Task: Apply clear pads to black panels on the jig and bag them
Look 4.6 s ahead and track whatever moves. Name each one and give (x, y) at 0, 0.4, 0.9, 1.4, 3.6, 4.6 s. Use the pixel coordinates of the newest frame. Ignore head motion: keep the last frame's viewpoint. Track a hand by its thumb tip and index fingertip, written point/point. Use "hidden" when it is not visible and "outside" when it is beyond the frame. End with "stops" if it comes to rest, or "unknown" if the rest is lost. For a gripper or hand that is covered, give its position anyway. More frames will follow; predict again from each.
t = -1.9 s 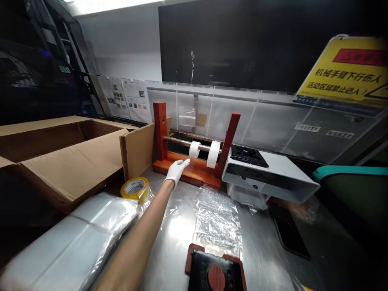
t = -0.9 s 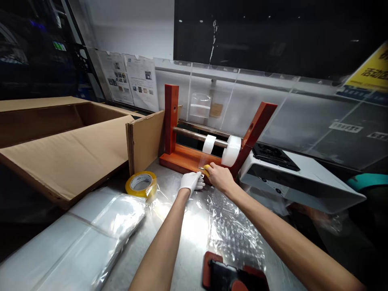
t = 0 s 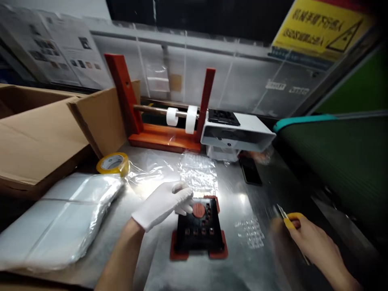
clear protective film strip: (194, 196) (223, 228) (201, 233) (200, 229) (200, 236) (199, 232)
slim craft knife: (290, 226) (304, 241) stops
left hand: (193, 189)/(191, 199) (221, 232)/(220, 245) (188, 233)/(184, 248) (186, 227)/(176, 240) (200, 230)/(184, 222) unknown
right hand: (288, 219)/(290, 224) (245, 222)/(240, 216) (220, 230)/(219, 221) (216, 233)/(217, 224) (205, 232)/(218, 228) (206, 233)/(218, 226)

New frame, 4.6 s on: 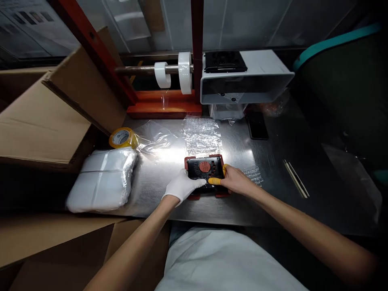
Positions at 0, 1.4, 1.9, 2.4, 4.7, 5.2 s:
clear plastic bag: (155, 137) (155, 137) (155, 137) (155, 137) (162, 193) (189, 198)
right hand: (210, 182)/(221, 176) (246, 192)/(249, 187) (217, 181)/(224, 181) (217, 181)/(227, 182) (164, 228)/(166, 230) (196, 221)/(190, 218)

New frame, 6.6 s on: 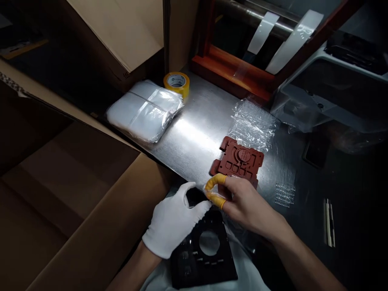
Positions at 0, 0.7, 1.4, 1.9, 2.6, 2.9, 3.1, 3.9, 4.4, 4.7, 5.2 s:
black plastic panel: (203, 249) (233, 253) (210, 241) (198, 235) (205, 241) (205, 248) (204, 239) (212, 190) (243, 185) (251, 194) (230, 197)
clear plastic bag: (233, 217) (249, 190) (224, 202) (216, 212) (219, 210) (226, 204) (223, 202) (210, 188) (241, 189) (249, 197) (228, 202)
left hand: (204, 201)/(197, 186) (228, 203)/(231, 196) (199, 198)/(203, 197) (188, 199)/(189, 196) (200, 201)/(193, 194) (198, 207)/(200, 192) (200, 198)/(202, 190) (193, 161)/(194, 155) (201, 193)/(201, 184) (208, 198)/(214, 192) (207, 155)/(212, 161)
right hand: (213, 195)/(211, 196) (245, 209)/(230, 208) (242, 217)/(241, 200) (232, 258)/(233, 257) (222, 222)/(220, 213) (210, 220)/(201, 218) (215, 228)/(205, 226) (231, 215)/(211, 211) (268, 217)/(252, 212) (267, 243)/(257, 231) (245, 230)/(238, 211)

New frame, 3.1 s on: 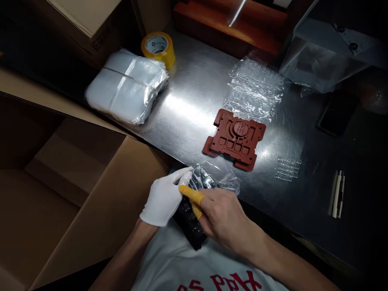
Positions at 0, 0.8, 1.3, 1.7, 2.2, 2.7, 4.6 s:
black plastic panel: (193, 214) (195, 168) (232, 161) (241, 170) (214, 174) (201, 181) (45, 144)
clear plastic bag: (212, 179) (194, 166) (230, 165) (238, 172) (212, 179) (200, 185) (51, 146)
left hand: (189, 177)/(192, 169) (169, 138)/(174, 132) (187, 171)/(189, 163) (195, 176)/(203, 170) (184, 129)/(195, 137) (176, 139)/(186, 154) (14, 145)/(29, 146)
right hand: (202, 205)/(192, 203) (216, 192)/(199, 189) (251, 192)/(236, 188) (248, 219)/(240, 207) (230, 205)/(226, 187) (223, 179)/(223, 171) (91, 185)/(72, 169)

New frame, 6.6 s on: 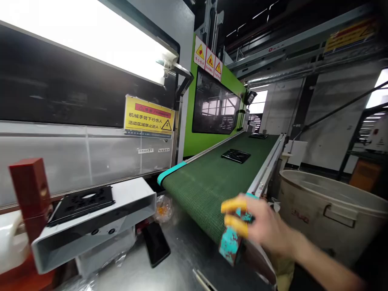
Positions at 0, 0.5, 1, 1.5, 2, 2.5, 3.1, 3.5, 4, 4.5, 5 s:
black plastic panel: (236, 155) (235, 155) hidden hidden hidden hidden hidden hidden outside outside outside
slim craft knife: (206, 280) (206, 280) (206, 280) (206, 280) (206, 280) (206, 280) (206, 280) (206, 280) (206, 280) (207, 286) outside
right hand: (228, 213)/(224, 203) (233, 164)/(238, 158) unknown

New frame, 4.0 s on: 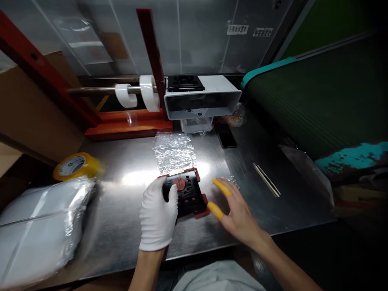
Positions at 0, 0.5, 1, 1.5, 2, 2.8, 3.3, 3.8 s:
slim craft knife: (269, 179) (264, 173) (193, 188) (188, 188) (187, 188) (187, 187) (210, 175) (253, 177)
left hand: (176, 188)/(169, 181) (194, 214)/(191, 197) (176, 224)/(174, 206) (175, 223)/(174, 207) (175, 220)/(174, 206) (176, 220)/(175, 206) (180, 215)/(177, 199) (177, 208)/(178, 200)
right hand: (216, 205)/(217, 181) (267, 173)/(266, 173) (196, 187)/(192, 185) (191, 188)/(189, 184) (190, 188)/(190, 184) (187, 187)/(193, 188) (212, 178)/(210, 174) (251, 179)/(251, 170)

